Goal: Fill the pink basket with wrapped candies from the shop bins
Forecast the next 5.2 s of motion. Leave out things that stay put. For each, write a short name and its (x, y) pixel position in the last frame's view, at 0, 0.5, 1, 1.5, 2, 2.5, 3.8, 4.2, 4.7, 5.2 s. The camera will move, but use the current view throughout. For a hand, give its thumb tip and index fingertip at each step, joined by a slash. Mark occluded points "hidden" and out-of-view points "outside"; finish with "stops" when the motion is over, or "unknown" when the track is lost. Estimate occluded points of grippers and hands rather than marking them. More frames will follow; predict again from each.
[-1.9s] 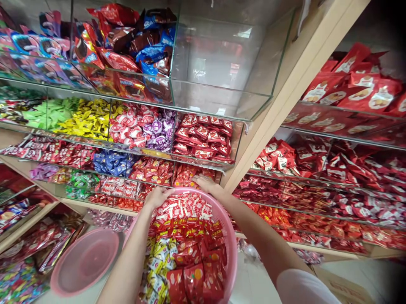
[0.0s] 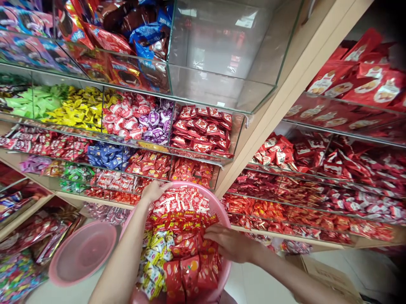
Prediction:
red candy packet with orange dots: hidden hidden hidden hidden (199, 175) (201, 177) (206, 251) (205, 248) (204, 244) hidden
right hand: (222, 247)/(203, 243) (216, 227)/(200, 225) (194, 182)/(193, 179) (190, 179)/(192, 178) (194, 174)/(195, 177) (204, 179)/(199, 175) (209, 245)/(205, 254) (208, 244)/(206, 257) (198, 240)/(196, 240) (201, 288)/(197, 237)

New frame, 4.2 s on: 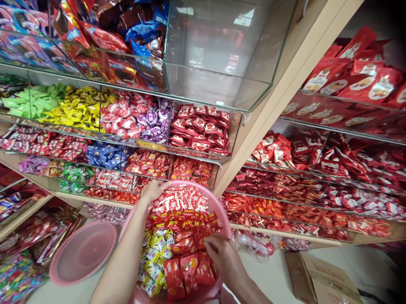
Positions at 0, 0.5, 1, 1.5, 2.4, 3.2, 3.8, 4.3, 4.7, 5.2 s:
red candy packet with orange dots: hidden hidden hidden hidden (178, 172) (182, 221) (181, 242) (179, 245) stops
right hand: (207, 242)/(205, 254) (198, 237)/(195, 238) (200, 284)/(196, 235) (201, 281)/(195, 233) (170, 172)/(176, 174) (186, 223)/(187, 223) (183, 248)/(185, 237) (179, 256)/(182, 245) (187, 175)/(186, 178) (181, 167)/(182, 171)

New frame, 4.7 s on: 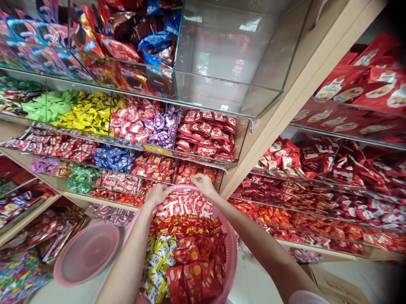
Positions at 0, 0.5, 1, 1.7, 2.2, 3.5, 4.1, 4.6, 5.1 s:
red candy packet with orange dots: hidden (191, 174) (200, 177) (193, 272) stops
red candy packet with orange dots: hidden hidden hidden hidden hidden hidden (198, 179) (199, 228) (195, 237)
right hand: (192, 179)/(191, 182) (186, 170)/(187, 174) (201, 183)/(205, 186) (195, 273)/(204, 279) (205, 278)/(216, 288) (195, 182)/(197, 181) (199, 180)/(199, 180) (193, 220)/(199, 223) (193, 230)/(194, 232)

